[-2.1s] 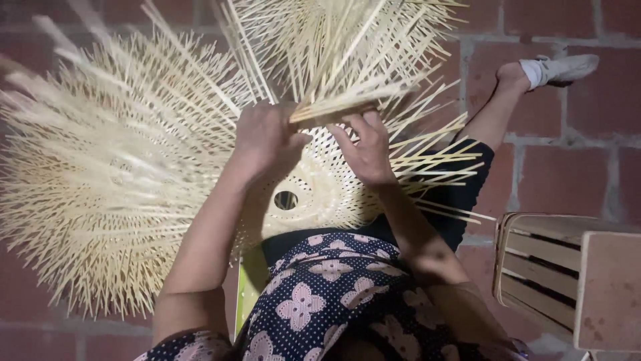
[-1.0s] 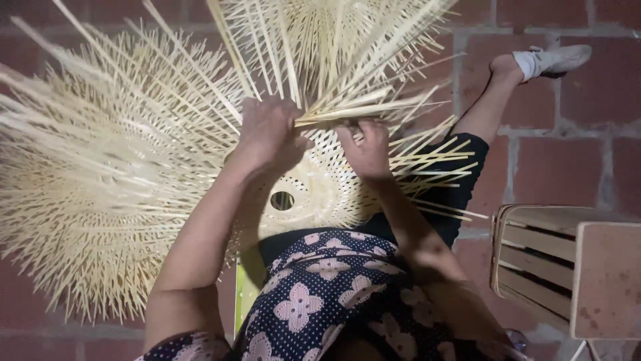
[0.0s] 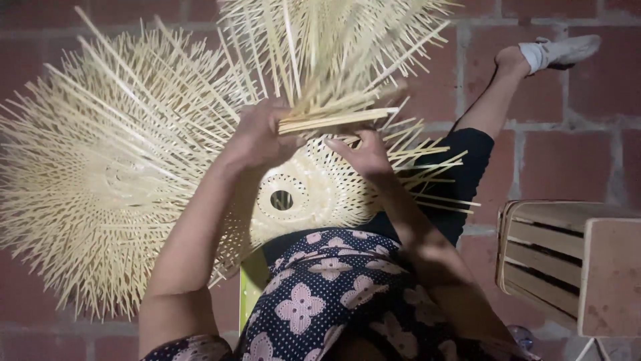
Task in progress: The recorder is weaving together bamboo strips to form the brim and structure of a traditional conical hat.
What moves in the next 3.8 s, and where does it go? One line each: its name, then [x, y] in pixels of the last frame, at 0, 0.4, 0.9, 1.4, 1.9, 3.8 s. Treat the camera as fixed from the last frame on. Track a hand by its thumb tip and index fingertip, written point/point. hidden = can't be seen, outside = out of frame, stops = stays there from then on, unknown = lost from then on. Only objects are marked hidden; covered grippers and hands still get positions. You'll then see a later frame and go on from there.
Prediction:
left hand: [304, 146]/[313, 127] [304, 145]/[311, 131] [302, 151]/[305, 139] [309, 145]/[312, 137] [317, 146]/[321, 124] [322, 133]/[319, 143]
right hand: [327, 142]/[328, 130] [330, 143]/[333, 127] [332, 144]/[331, 143] [331, 144]/[339, 133] [335, 138]/[339, 125] [384, 119]/[364, 109]

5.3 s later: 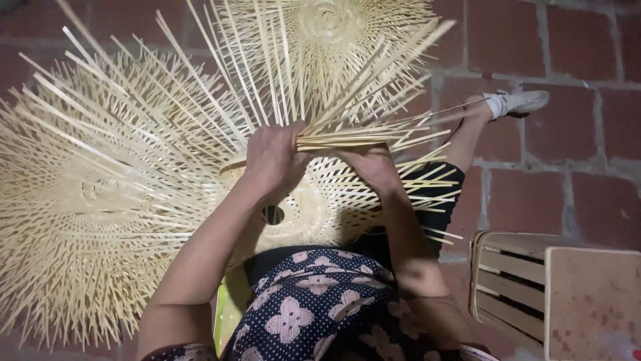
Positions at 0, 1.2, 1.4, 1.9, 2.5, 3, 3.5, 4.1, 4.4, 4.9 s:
woven bamboo hat frame with center hole: [290, 207] [293, 204] [292, 202] [297, 209] [298, 210] [298, 207] [297, 206] [283, 190] [303, 196] [306, 195]
left hand: [309, 145]/[303, 136] [312, 134]/[314, 142] [306, 140]/[301, 141] [301, 151]/[315, 140] [321, 140]/[305, 150] [304, 147]/[313, 155] [302, 144]/[301, 148] [288, 139]/[296, 130] [313, 142]/[316, 145] [326, 141]/[323, 147]
right hand: [337, 154]/[346, 145] [327, 139]/[327, 124] [355, 150]/[351, 136] [373, 143]/[357, 129] [331, 127]/[330, 127] [320, 141]/[323, 132] [364, 119]/[348, 124] [354, 133]/[343, 142] [339, 116]/[351, 106] [328, 129]/[332, 113]

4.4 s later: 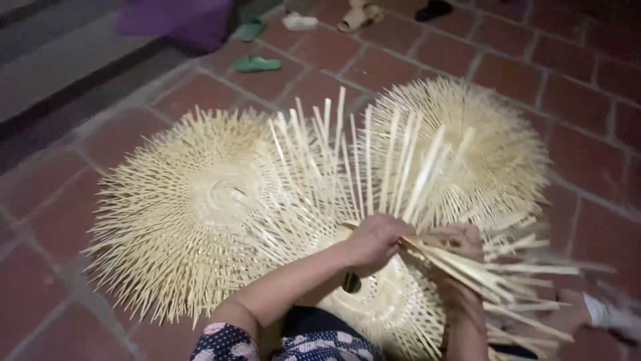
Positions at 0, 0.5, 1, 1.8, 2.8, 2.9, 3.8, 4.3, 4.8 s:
woven bamboo hat frame with center hole: [368, 280] [370, 281] [367, 277] [368, 280] [370, 281] [368, 281] [372, 283] [371, 296] [366, 293]
left hand: [410, 243]/[411, 248] [420, 249]/[413, 252] [406, 237]/[419, 237] [398, 231]/[396, 237] [414, 246]/[409, 249] [411, 244]/[407, 247] [404, 232]/[407, 235] [407, 250]/[406, 255] [402, 241]/[407, 254]
right hand: [429, 234]/[443, 232] [417, 239]/[424, 229] [430, 259]/[431, 246] [405, 215]/[399, 210] [422, 244]/[425, 237] [428, 245]/[428, 239] [416, 243]/[433, 233] [410, 243]/[413, 237] [420, 254]/[417, 248]

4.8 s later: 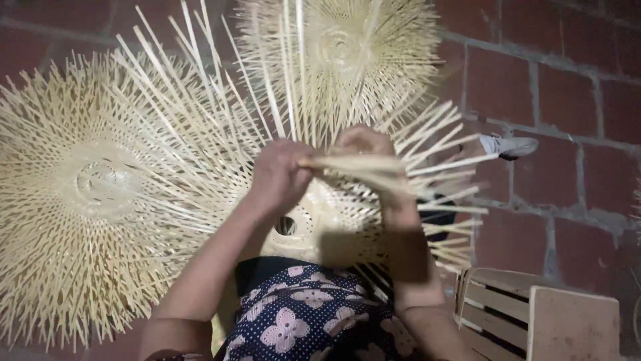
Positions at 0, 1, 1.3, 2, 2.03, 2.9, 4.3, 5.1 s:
woven bamboo hat frame with center hole: [302, 218] [307, 221] [305, 217] [310, 217] [311, 216] [318, 218] [320, 217] [324, 218]
left hand: [315, 152]/[326, 163] [324, 158]/[324, 165] [306, 152]/[307, 157] [319, 155]/[323, 166] [320, 155]/[324, 166] [325, 159]/[329, 163] [331, 158]/[333, 160] [331, 156]/[331, 164]
right hand: [339, 157]/[336, 151] [326, 152]/[330, 147] [353, 155]/[340, 137] [335, 142]/[336, 138] [331, 143]/[332, 138] [341, 141]/[345, 140] [340, 141]/[343, 133] [342, 131]/[346, 118]

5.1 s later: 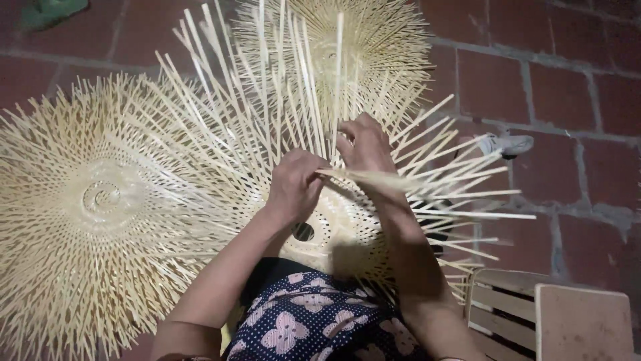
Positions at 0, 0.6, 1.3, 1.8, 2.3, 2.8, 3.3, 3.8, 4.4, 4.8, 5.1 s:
woven bamboo hat frame with center hole: [320, 225] [322, 224] [324, 226] [324, 227] [319, 222] [324, 223] [324, 221] [329, 215] [370, 118] [330, 215] [329, 207]
left hand: [325, 165]/[324, 172] [330, 166]/[331, 172] [328, 165]/[328, 171] [340, 171]/[333, 175] [323, 162]/[318, 163] [326, 165]/[326, 165] [324, 157]/[317, 158] [307, 148]/[294, 136] [336, 62]/[326, 71] [334, 168]/[327, 163] [339, 173]/[329, 165]
right hand: [334, 140]/[338, 128] [328, 146]/[333, 143] [334, 138]/[339, 141] [326, 148]/[340, 142] [343, 148]/[339, 141] [334, 143]/[334, 135] [340, 155]/[343, 148] [348, 130]/[353, 133] [463, 21]/[467, 36] [375, 152]/[375, 152] [377, 144]/[384, 136]

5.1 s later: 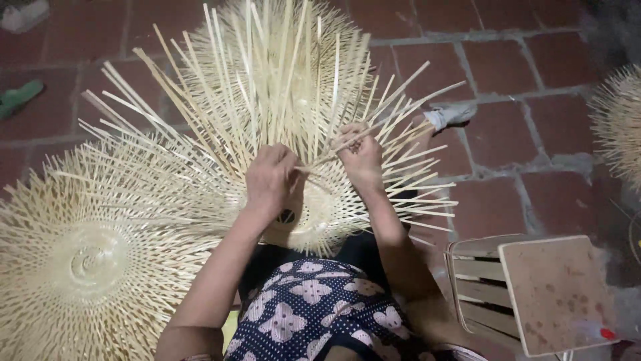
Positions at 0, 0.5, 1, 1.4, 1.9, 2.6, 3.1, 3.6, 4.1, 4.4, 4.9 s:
left hand: [305, 174]/[294, 169] [311, 172]/[304, 167] [306, 177]/[309, 169] [313, 174]/[311, 171] [311, 172]/[301, 166] [305, 166]/[297, 159] [316, 164]/[310, 160] [318, 159]/[313, 155] [321, 165]/[317, 160] [314, 154]/[296, 130] [315, 169]/[306, 157]
right hand: [336, 139]/[341, 131] [329, 149]/[333, 146] [316, 150]/[326, 144] [313, 157]/[323, 152] [323, 137]/[339, 111] [324, 164]/[323, 156] [327, 129]/[332, 127] [323, 140]/[324, 133] [339, 133]/[343, 111] [338, 132]/[351, 115] [328, 135]/[334, 126]

